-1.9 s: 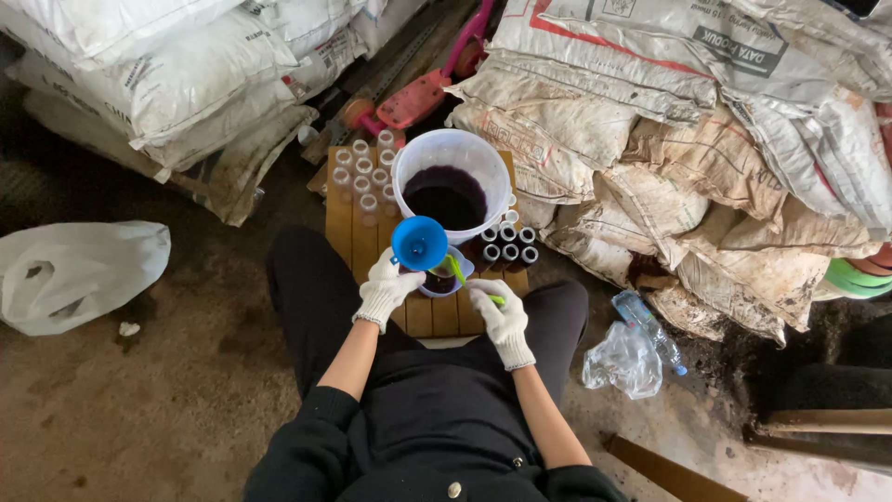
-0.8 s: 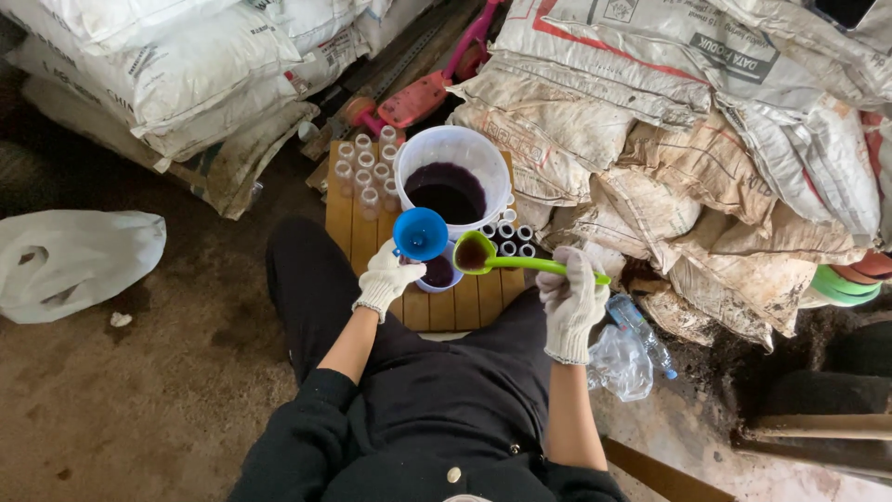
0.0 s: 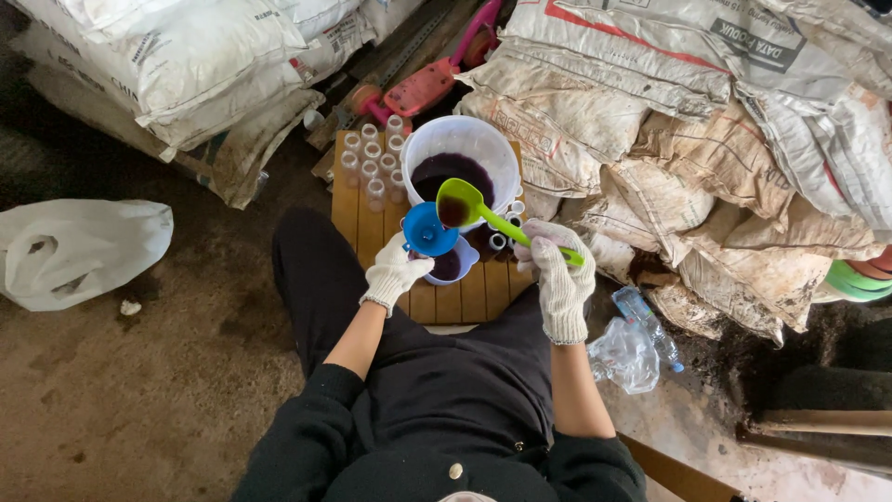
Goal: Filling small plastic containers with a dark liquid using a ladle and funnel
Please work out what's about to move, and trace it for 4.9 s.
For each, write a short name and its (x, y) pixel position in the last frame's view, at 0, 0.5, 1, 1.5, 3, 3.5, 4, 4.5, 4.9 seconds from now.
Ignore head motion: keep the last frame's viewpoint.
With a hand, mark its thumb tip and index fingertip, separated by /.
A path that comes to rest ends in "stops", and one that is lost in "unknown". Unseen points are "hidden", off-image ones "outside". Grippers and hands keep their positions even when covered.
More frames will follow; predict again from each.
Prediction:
green plastic ladle: (499, 223) (478, 228) (468, 242) (474, 238) (450, 267) (453, 265) (459, 266) (462, 274) (486, 260)
right hand: (537, 238)/(534, 231) (513, 264)/(507, 252) (503, 281)/(489, 265) (512, 289)/(502, 270) (450, 296)/(443, 287) (452, 290)/(447, 282) (462, 276)/(461, 265) (476, 274)/(471, 265) (520, 262)/(513, 255)

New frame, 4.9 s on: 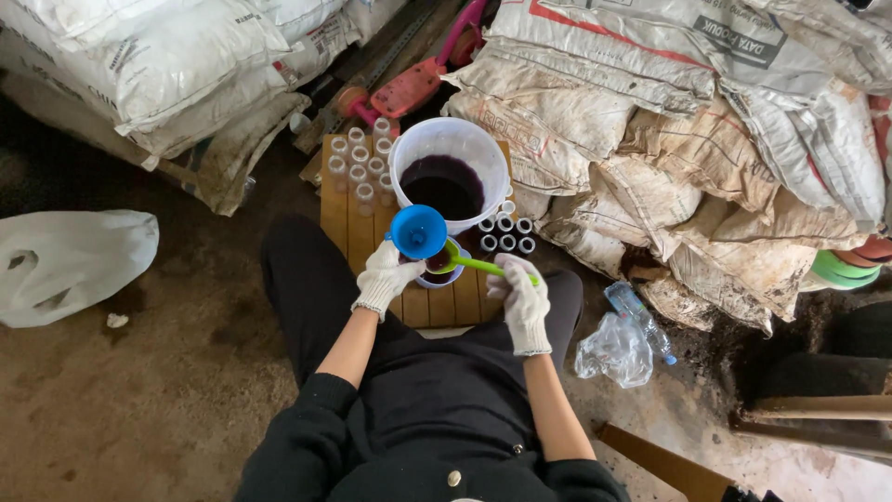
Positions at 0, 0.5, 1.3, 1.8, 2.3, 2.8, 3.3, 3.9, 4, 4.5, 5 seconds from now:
green plastic ladle: (477, 264) (517, 253) (477, 231) (472, 239) (463, 260) (461, 261) (461, 258) (480, 272) (469, 270) (442, 275) (449, 267)
right hand: (510, 265)/(503, 257) (584, 247)/(569, 248) (524, 253)/(514, 243) (507, 277)/(501, 263) (495, 298)/(485, 284) (496, 303)/(484, 289) (501, 300)/(492, 287) (505, 270)/(499, 260) (480, 274)/(479, 263) (457, 308)/(445, 302) (447, 290)/(442, 280)

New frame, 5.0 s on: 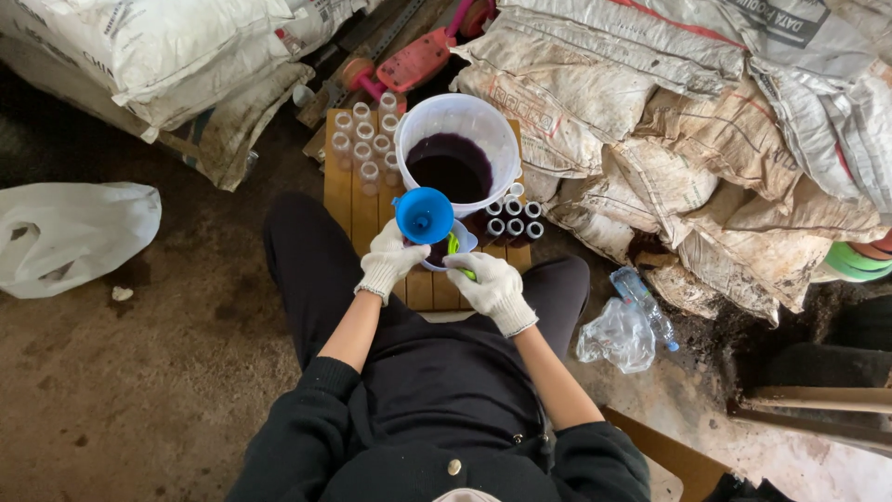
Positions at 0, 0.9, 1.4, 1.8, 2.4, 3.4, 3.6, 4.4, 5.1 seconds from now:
blue plastic funnel: (424, 216) (423, 218) (424, 220) (423, 219) (424, 219) (423, 219) (423, 219) (426, 219) (471, 213)
green plastic ladle: (453, 251) (505, 251) (525, 231) (508, 225) (503, 217) (505, 210) (517, 211) (467, 244) (479, 246)
right hand: (450, 275)/(446, 264) (567, 245)/(553, 244) (600, 233)/(577, 230) (562, 240)/(547, 236) (564, 247)/(545, 239) (563, 271)/(554, 257) (589, 274)/(576, 257) (482, 250)/(498, 222) (473, 242)/(476, 233)

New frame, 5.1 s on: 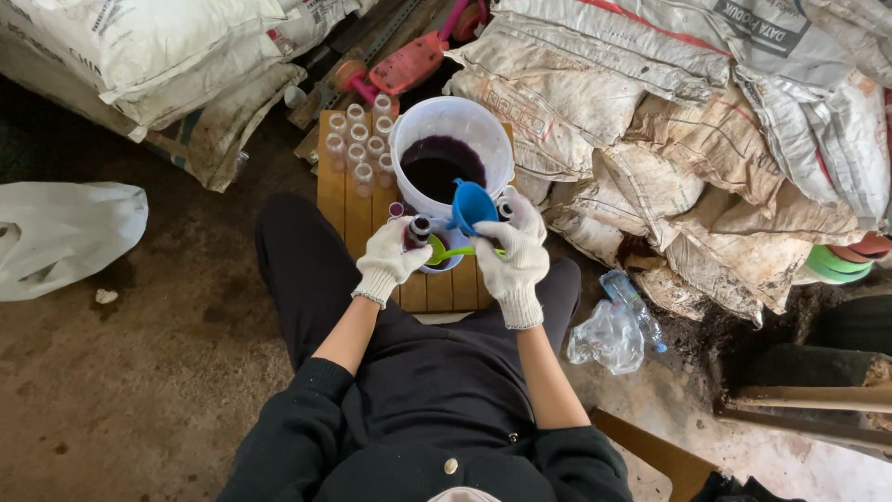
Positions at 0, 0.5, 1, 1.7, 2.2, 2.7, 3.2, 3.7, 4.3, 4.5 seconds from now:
blue plastic funnel: (471, 209) (443, 237) (471, 226) stops
small clear plastic bottle: (417, 233) (422, 236) (478, 281) (487, 189) (485, 173) (498, 203) (482, 181) (426, 162) (415, 166) (422, 168)
left hand: (427, 249)/(420, 241) (434, 251)/(433, 230) (456, 293)/(462, 256) (472, 246)/(467, 201) (499, 242)/(485, 195) (486, 250)/(497, 231) (482, 231)/(483, 210) (463, 185)/(453, 157) (453, 192)/(441, 167) (453, 198)/(443, 168)
right hand: (470, 238)/(474, 229) (453, 249)/(451, 231) (456, 312)/(457, 306) (478, 151)/(479, 186) (476, 114)/(484, 150) (464, 180)/(489, 171) (449, 208)/(459, 140) (486, 161)/(480, 148) (492, 234)/(501, 227) (498, 241)/(511, 237)

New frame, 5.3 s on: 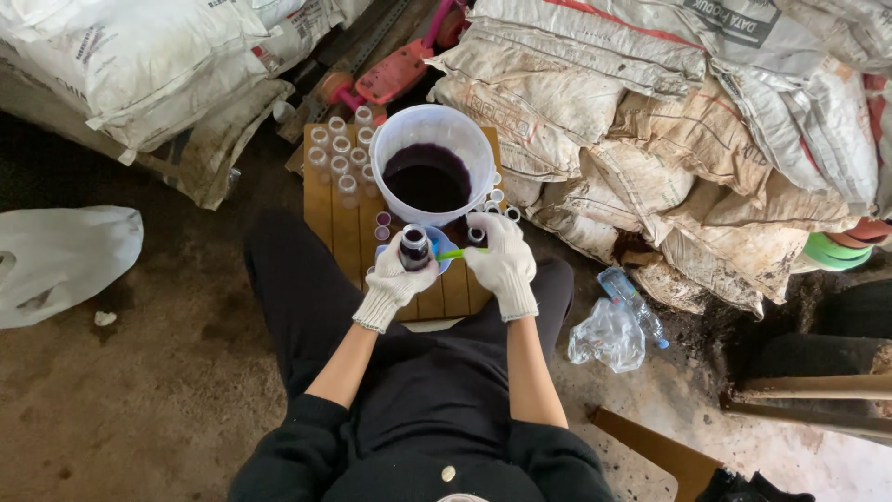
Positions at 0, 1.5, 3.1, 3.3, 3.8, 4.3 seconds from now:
small clear plastic bottle: (414, 248) (463, 274) (465, 263) (472, 264) (488, 249) (488, 244)
left hand: (415, 226)/(413, 240) (486, 237)/(480, 219) (492, 287)/(479, 241) (477, 288)/(478, 262) (495, 306)/(501, 260) (442, 255)/(460, 249)
right hand: (466, 252)/(471, 226) (443, 279)/(431, 274) (433, 293)/(440, 245) (438, 293)/(432, 236) (459, 247)/(450, 217) (450, 289)/(439, 265)

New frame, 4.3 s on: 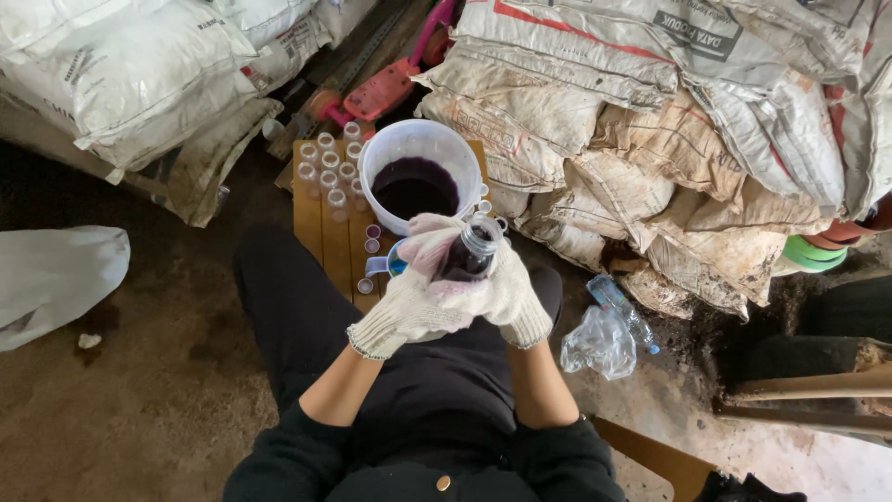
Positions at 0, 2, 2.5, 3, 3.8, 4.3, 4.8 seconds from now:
blue plastic funnel: (397, 262) (397, 262) (397, 262) (417, 234) (424, 252) (418, 258) (406, 261)
green plastic ladle: hidden hidden (445, 266) (456, 257) (439, 248) (444, 259) (445, 253)
small clear plastic bottle: (470, 251) (466, 269) (375, 253) stops
left hand: (427, 265)/(445, 259) (448, 298)/(462, 274) (406, 269)/(396, 247) (402, 273)/(397, 258) (401, 263)/(393, 227) (399, 267)/(390, 234) (397, 260)/(388, 229)
right hand: (432, 289)/(421, 267) (440, 301)/(428, 246) (472, 271)/(468, 258) (468, 270)/(472, 258) (476, 276)/(469, 267) (465, 265)/(463, 264) (477, 267)/(475, 258)

